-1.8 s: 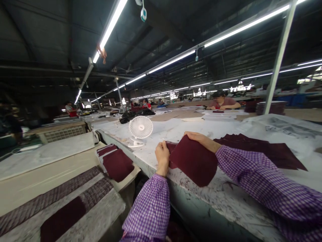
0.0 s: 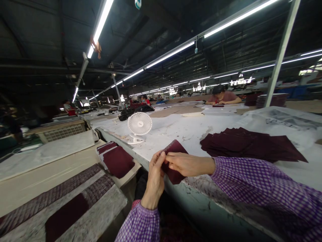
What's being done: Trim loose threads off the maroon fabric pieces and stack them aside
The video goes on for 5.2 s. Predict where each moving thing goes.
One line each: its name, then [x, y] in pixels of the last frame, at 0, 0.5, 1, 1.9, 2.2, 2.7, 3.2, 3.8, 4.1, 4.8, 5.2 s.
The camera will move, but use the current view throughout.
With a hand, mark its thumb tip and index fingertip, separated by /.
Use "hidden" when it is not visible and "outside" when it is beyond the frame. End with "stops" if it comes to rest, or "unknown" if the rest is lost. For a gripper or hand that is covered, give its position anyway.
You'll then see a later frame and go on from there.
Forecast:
maroon fabric piece: [175, 160] [166, 154] [176, 176] [185, 176] [186, 177] [187, 177] [186, 177] [185, 176] [184, 175] [183, 175] [181, 177]
left hand: [166, 153]/[165, 152] [155, 147]/[152, 149] [158, 164]/[161, 160] [180, 159]/[186, 157] [181, 159]/[187, 158] [181, 158]/[186, 160] [181, 158]/[185, 160] [172, 163]/[176, 165] [170, 164]/[173, 166] [166, 165]/[170, 168] [161, 165]/[164, 165]
right hand: [171, 167]/[166, 166] [166, 189]/[155, 178] [177, 157]/[169, 150] [192, 157]/[188, 154] [191, 159]/[187, 159] [191, 157]/[184, 155] [190, 158]/[185, 159] [193, 160]/[183, 161] [192, 160]/[179, 162] [187, 155]/[177, 157] [177, 165]/[168, 167]

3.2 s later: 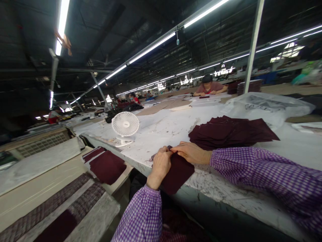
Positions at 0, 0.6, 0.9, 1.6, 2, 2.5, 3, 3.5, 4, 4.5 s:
maroon fabric piece: [177, 172] [175, 172] [174, 171] [172, 171] [170, 174] [171, 175] [169, 177] [174, 174] [214, 134] hidden
maroon fabric piece: hidden hidden hidden hidden hidden hidden hidden hidden [173, 166] [164, 167]
left hand: [170, 154]/[175, 155] [161, 161]/[166, 162] [158, 162]/[162, 164] [155, 164]/[159, 167] [149, 165]/[152, 165] [149, 169]/[152, 171] [139, 164]/[144, 160] [158, 155]/[163, 154] [164, 166]/[168, 164] [147, 149]/[148, 149]
right hand: [179, 153]/[174, 155] [181, 154]/[172, 157] [180, 155]/[169, 159] [175, 151]/[166, 154] [166, 163]/[157, 166] [168, 163]/[156, 166] [164, 167]/[150, 169] [167, 164]/[168, 160] [204, 121]/[203, 117] [174, 172]/[168, 168]

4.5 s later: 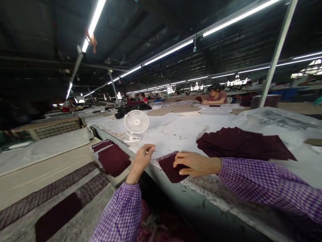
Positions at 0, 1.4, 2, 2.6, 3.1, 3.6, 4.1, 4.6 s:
maroon fabric piece: [174, 168] [181, 173] stops
left hand: [156, 148]/[157, 149] [177, 156]/[177, 152] [176, 155]/[177, 154] [178, 154]/[180, 156] [178, 153]/[179, 155] [178, 154]/[180, 154] [176, 155]/[178, 154] [177, 154]/[177, 150]
right hand: [181, 175]/[175, 170] [185, 158]/[181, 158] [186, 158]/[181, 152] [186, 158]/[181, 153] [186, 156]/[178, 147] [186, 156]/[179, 149] [185, 153]/[177, 147] [185, 153]/[179, 148]

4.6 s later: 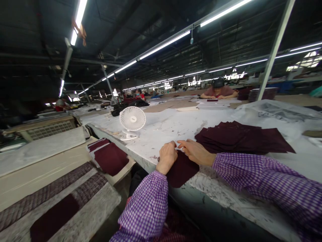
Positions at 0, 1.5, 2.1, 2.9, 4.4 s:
left hand: [175, 150]/[175, 146] [167, 154]/[171, 157] [168, 156]/[171, 160] [162, 160]/[164, 162] [164, 157]/[166, 158]
right hand: [184, 149]/[177, 144] [184, 152]/[174, 152] [183, 155]/[173, 157] [176, 155]/[167, 149] [176, 155]/[167, 157]

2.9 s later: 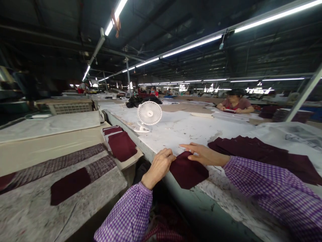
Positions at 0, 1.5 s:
right hand: [188, 157]/[180, 149] [188, 158]/[178, 157]

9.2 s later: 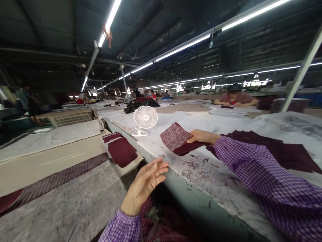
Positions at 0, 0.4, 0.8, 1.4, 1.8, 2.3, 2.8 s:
fanned stack of maroon fabric pieces: [181, 141] [187, 152] [185, 150] [186, 151] stops
maroon fabric piece: hidden hidden hidden [195, 157] [197, 159] [195, 148] [208, 128]
left hand: [160, 164]/[164, 159] [168, 161]/[170, 161] [180, 161]/[186, 162] [190, 162]/[191, 164] [190, 160]/[190, 163] [184, 158]/[186, 159] [187, 157]/[186, 154]
right hand: [187, 143]/[184, 141] [198, 166]/[194, 164] [200, 163]/[198, 167] [198, 153]/[194, 154] [195, 153]/[193, 154] [191, 144]/[191, 147] [212, 121]/[210, 125]

